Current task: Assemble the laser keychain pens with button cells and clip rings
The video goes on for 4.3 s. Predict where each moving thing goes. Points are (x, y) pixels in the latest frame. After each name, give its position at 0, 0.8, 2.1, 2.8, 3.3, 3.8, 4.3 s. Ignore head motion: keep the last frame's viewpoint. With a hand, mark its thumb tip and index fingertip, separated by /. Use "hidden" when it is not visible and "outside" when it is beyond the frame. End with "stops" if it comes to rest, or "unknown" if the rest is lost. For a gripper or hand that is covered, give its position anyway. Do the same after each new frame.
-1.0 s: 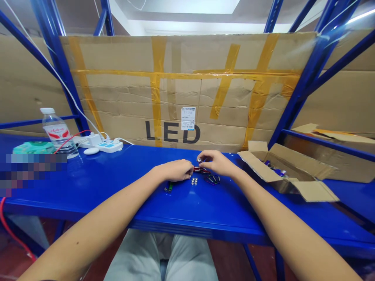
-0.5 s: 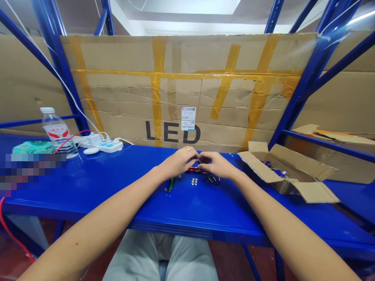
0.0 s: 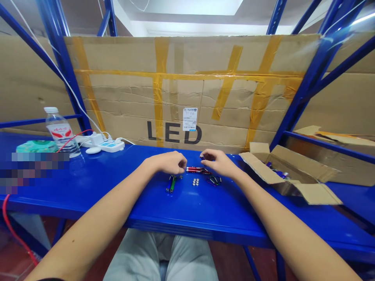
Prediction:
blue pen barrel: (184, 169) (194, 156) stops
left hand: (181, 170)/(182, 172) (197, 156)/(197, 157) stops
right hand: (202, 161)/(201, 159) (201, 159)/(193, 156) (201, 156)/(199, 161) (201, 158)/(202, 160) (200, 159)/(199, 163) (202, 159)/(202, 158) (201, 159)/(202, 162)

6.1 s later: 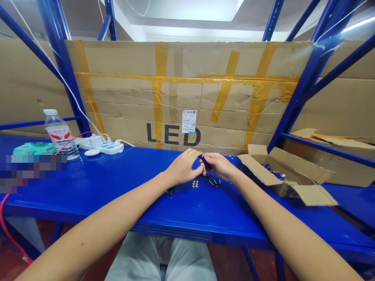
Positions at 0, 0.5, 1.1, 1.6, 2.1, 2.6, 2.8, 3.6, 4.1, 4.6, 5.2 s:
left hand: (203, 166)/(205, 158) (199, 156)/(198, 158) (201, 163)/(195, 163) (201, 163)/(197, 162) (198, 166)/(200, 168) (198, 164)/(201, 167) (197, 163)/(199, 166) (197, 163)/(200, 166) (197, 165)/(199, 166) (197, 160)/(199, 161) (202, 172)/(206, 153)
right hand: (201, 156)/(201, 162) (197, 159)/(199, 161) (198, 164)/(201, 165) (198, 165)/(201, 167) (199, 169)/(203, 171) (197, 167)/(202, 169) (199, 171)/(202, 163) (200, 164)/(207, 168) (198, 162)/(204, 172) (198, 158)/(202, 167) (197, 159)/(197, 155)

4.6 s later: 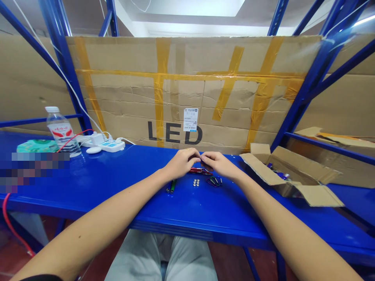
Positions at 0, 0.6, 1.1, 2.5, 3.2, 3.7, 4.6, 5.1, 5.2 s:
blue laser pen body with clip ring: (202, 158) (201, 159) (199, 159) (199, 155) (197, 155) (198, 152) (199, 151) (202, 151) (202, 152)
blue pen barrel: hidden (200, 164) (198, 165) (193, 154) (191, 152) (192, 152) (194, 151) stops
left hand: (199, 159)/(200, 160) (204, 171)/(207, 151) (201, 173)/(204, 154) (199, 156)/(196, 152) (197, 155)/(195, 150) (197, 152)/(197, 151) (197, 153)/(197, 151) (196, 154)/(196, 152) (194, 154)/(194, 151)
right hand: (200, 156)/(204, 165) (199, 157)/(199, 154) (199, 156)/(199, 152) (200, 161)/(198, 156) (197, 159)/(191, 153) (201, 159)/(194, 153) (200, 156)/(195, 151) unknown

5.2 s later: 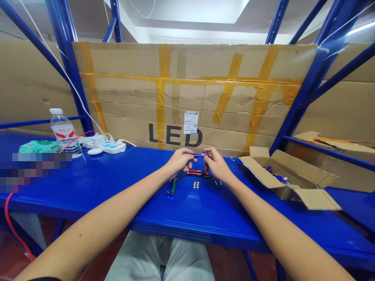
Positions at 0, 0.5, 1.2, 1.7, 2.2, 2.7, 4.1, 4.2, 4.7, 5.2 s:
blue pen barrel: (196, 155) (195, 158) (197, 159) (199, 157) (200, 157) (200, 156) (203, 156) stops
left hand: (194, 156)/(194, 153) (199, 156)/(198, 159) (176, 138)/(192, 148) (178, 140)/(192, 149) (179, 140)/(192, 150) stops
right hand: (204, 158)/(202, 153) (198, 162)/(198, 165) (202, 162)/(200, 166) (205, 158)/(201, 162) (205, 157)/(199, 158) (207, 157)/(201, 157) (208, 156)/(204, 158) (209, 156)/(204, 157) (208, 157)/(204, 158) (209, 155)/(205, 155)

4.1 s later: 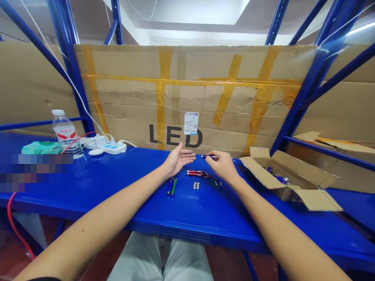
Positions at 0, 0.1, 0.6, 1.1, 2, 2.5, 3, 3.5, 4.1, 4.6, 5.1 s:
blue laser pen body with clip ring: (207, 157) (207, 156) (207, 157) (208, 155) (207, 156) (202, 160) (200, 161) (198, 167) (197, 171) stops
blue pen barrel: (203, 157) (204, 156) (203, 157) (205, 155) (203, 156) (197, 160) (195, 161) (192, 165) (192, 169) stops
left hand: (182, 142)/(193, 152) (182, 142)/(193, 151) (181, 142)/(192, 151) (181, 142)/(193, 151) (182, 141)/(192, 151) (196, 162)/(197, 160) (192, 162)/(192, 161) (189, 165)/(191, 164) (188, 168)/(190, 167) (190, 168)/(191, 169) (192, 169)/(192, 169)
right hand: (208, 157)/(204, 158) (209, 157)/(204, 157) (208, 157)/(204, 159) (209, 155)/(205, 155) (208, 157)/(204, 158) (200, 159)/(196, 163) (203, 162)/(202, 160) (203, 168)/(202, 169) (203, 169)/(202, 171) (204, 170)/(202, 171) (206, 170)/(203, 169)

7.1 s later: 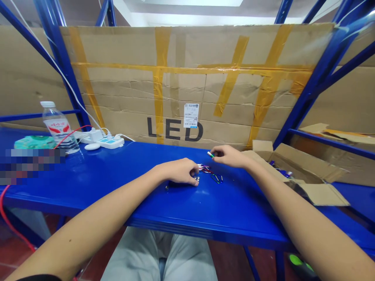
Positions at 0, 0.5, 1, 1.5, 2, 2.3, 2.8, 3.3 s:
left hand: (198, 185)/(197, 180) (196, 182)/(198, 182) (197, 179)/(198, 182) (194, 180)/(197, 181) (192, 177)/(196, 180) (192, 177)/(196, 180) (195, 179)/(197, 181) (194, 182)/(196, 180)
right hand: (214, 160)/(210, 156) (213, 162)/(209, 161) (213, 162)/(211, 162) stops

